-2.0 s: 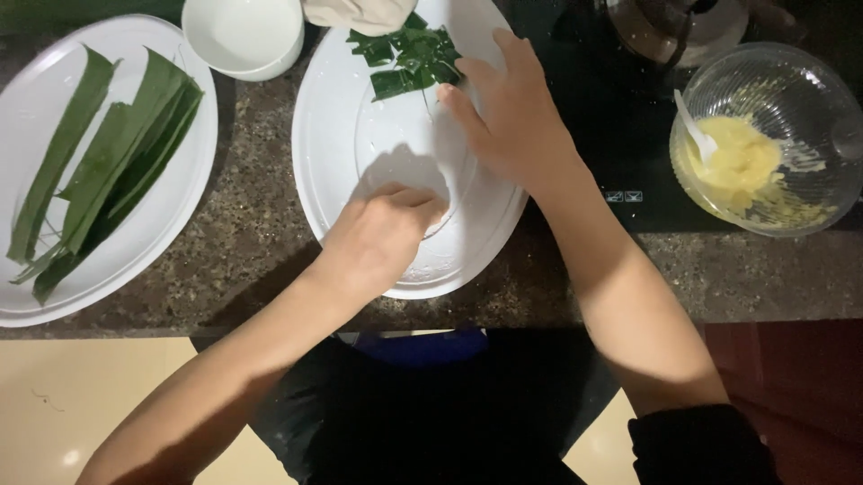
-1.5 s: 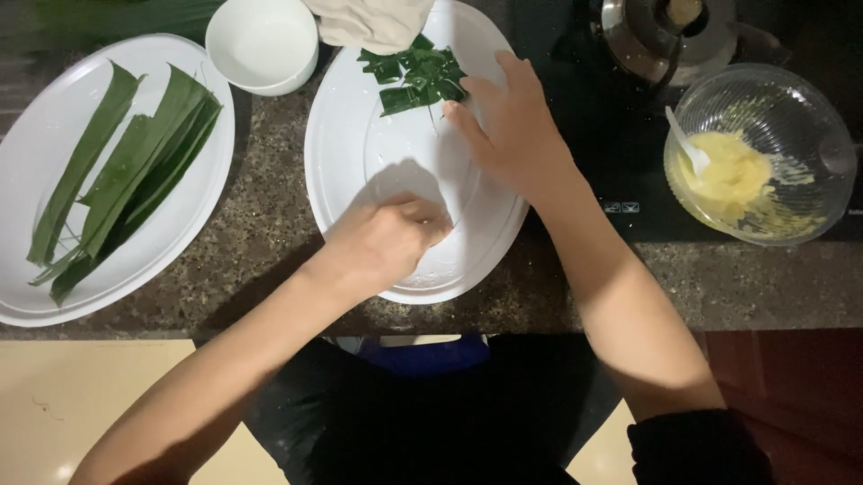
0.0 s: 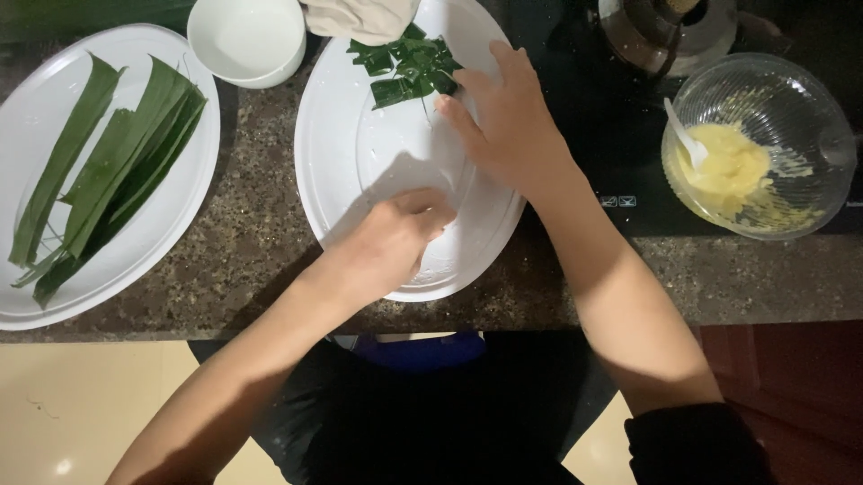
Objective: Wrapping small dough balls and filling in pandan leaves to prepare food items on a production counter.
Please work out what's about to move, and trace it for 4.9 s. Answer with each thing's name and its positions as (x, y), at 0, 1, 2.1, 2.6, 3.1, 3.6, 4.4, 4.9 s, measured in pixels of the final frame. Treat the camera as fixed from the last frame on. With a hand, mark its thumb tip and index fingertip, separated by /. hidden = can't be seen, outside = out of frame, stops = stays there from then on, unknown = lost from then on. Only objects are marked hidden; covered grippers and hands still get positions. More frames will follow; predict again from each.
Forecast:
left hand: (394, 233)/(442, 228) (406, 213)/(448, 225) (390, 228)/(451, 222) (370, 164)/(395, 154) (384, 223)/(441, 209) (405, 220)/(445, 224) (393, 230)/(445, 207) (368, 214)/(445, 213)
right hand: (446, 103)/(458, 74) (447, 106)/(458, 75) (448, 104)/(437, 64) (458, 100)/(467, 72) (449, 99)/(457, 73) (449, 102)/(454, 68) (453, 102)/(466, 72) (450, 105)/(460, 73)

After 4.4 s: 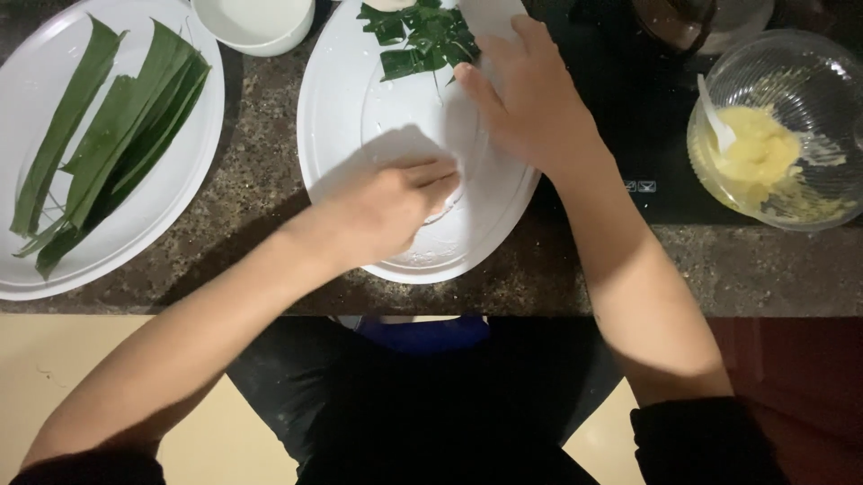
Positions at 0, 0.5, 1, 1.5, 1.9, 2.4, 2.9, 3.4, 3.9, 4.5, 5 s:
small white dough ball: (442, 203) (429, 203) (424, 210) (423, 214) hidden hidden hidden (409, 206) (420, 211) (425, 219) (429, 217)
left hand: (401, 207)/(456, 185) (376, 189)/(456, 191) (386, 189)/(400, 212) (393, 202)/(430, 207) (374, 210)/(435, 205) (371, 240)/(436, 209) (420, 255)/(434, 196) (417, 179)/(407, 131) (363, 208)/(424, 202) (380, 205)/(405, 229) (437, 218)/(415, 217)
right hand: (468, 72)/(482, 40) (465, 75)/(477, 41) (463, 75)/(468, 35) (460, 76)/(462, 24) (465, 80)/(476, 42) (469, 83)/(478, 47) (465, 84)/(477, 43) (447, 105)/(450, 67) (445, 96)/(457, 47) (451, 97)/(462, 43) (452, 91)/(453, 29)

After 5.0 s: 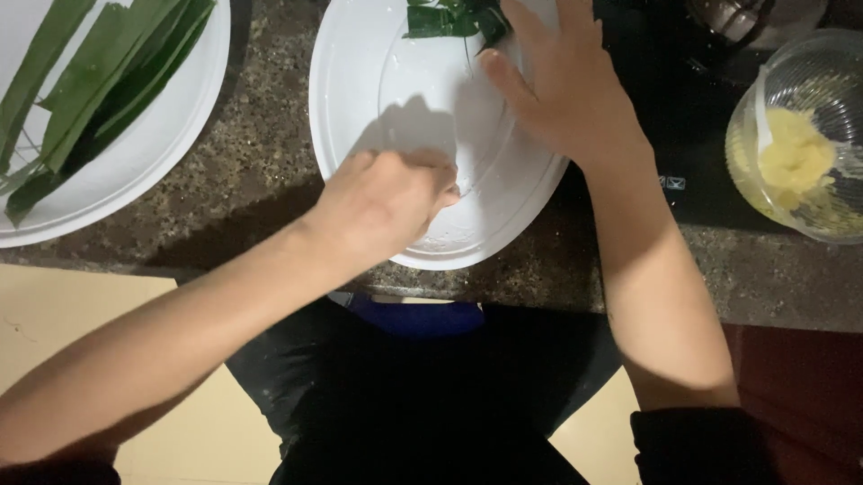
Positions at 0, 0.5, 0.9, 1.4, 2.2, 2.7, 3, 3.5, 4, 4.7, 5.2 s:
small white dough ball: (446, 194) (451, 192) (452, 189) (454, 190) (450, 181) (452, 184) (452, 183) (448, 174) (445, 176) (453, 177) (449, 157)
left hand: (457, 196)/(431, 194) (414, 187)/(427, 191) (409, 194)/(453, 178) (409, 176)/(454, 188) (453, 148)/(474, 164) (388, 162)/(470, 163) (400, 175)/(468, 153) (380, 180)/(430, 170) (383, 170)/(392, 187) (395, 171)/(402, 193) (375, 200)/(388, 209)
right hand: (490, 55)/outside (487, 57)/(502, 9) (491, 62)/(510, 5) (495, 53)/outside (489, 46)/outside (498, 45)/outside (502, 47)/outside (505, 44)/outside (502, 52)/outside (508, 43)/outside (509, 39)/outside

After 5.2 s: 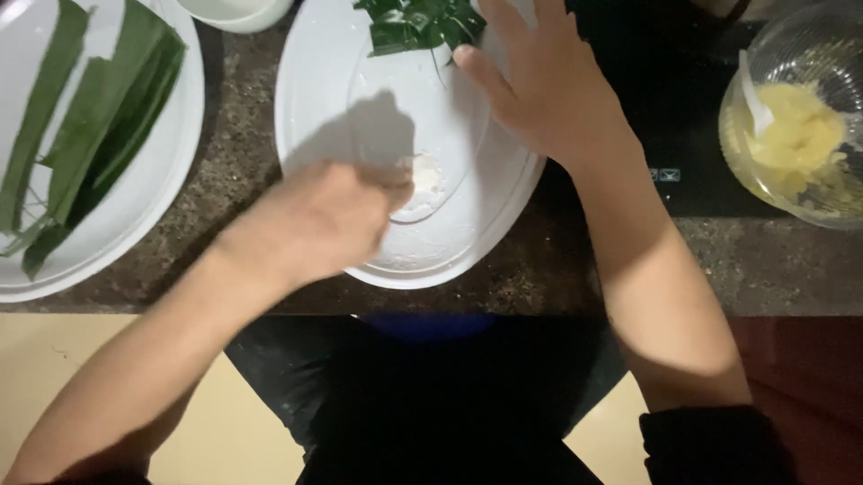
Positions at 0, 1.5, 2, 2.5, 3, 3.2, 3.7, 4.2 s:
small white dough ball: (423, 175) (419, 187) (411, 185) (416, 185) (426, 196) (425, 198) hidden hidden
left hand: (353, 225)/(369, 232) (361, 153)/(373, 188) (396, 188)/(427, 180) (396, 190)/(425, 166) (410, 187)/(430, 169) (399, 188)/(424, 191) (440, 182)/(418, 183) (428, 190)/(419, 179)
right hand: (465, 55)/outside (460, 57)/outside (460, 57)/(476, 4) (468, 63)/outside (460, 56)/(473, 5) (463, 58)/(476, 3) (462, 60)/(478, 5) (465, 60)/(485, 1)

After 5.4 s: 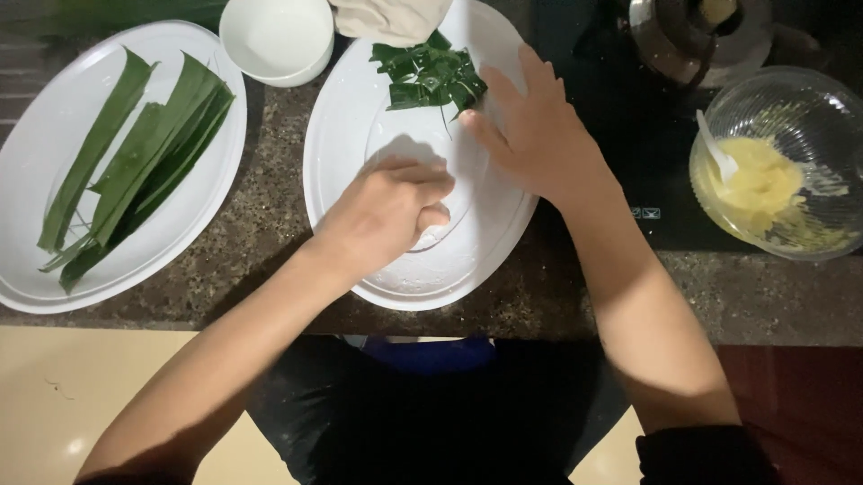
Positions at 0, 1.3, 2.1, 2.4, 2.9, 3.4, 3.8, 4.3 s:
small white dough ball: (433, 232) hidden (435, 228) (428, 208) stops
off-white cloth: (391, 18) (391, 18) (391, 18) (391, 18) (391, 18) (391, 18) outside outside
left hand: (449, 223)/(441, 199) (400, 221)/(445, 214) (413, 224)/(434, 223) (384, 149)/(402, 157) (266, 28)/(270, 43) (312, 36)/(277, 42) outside/(362, 3) outside

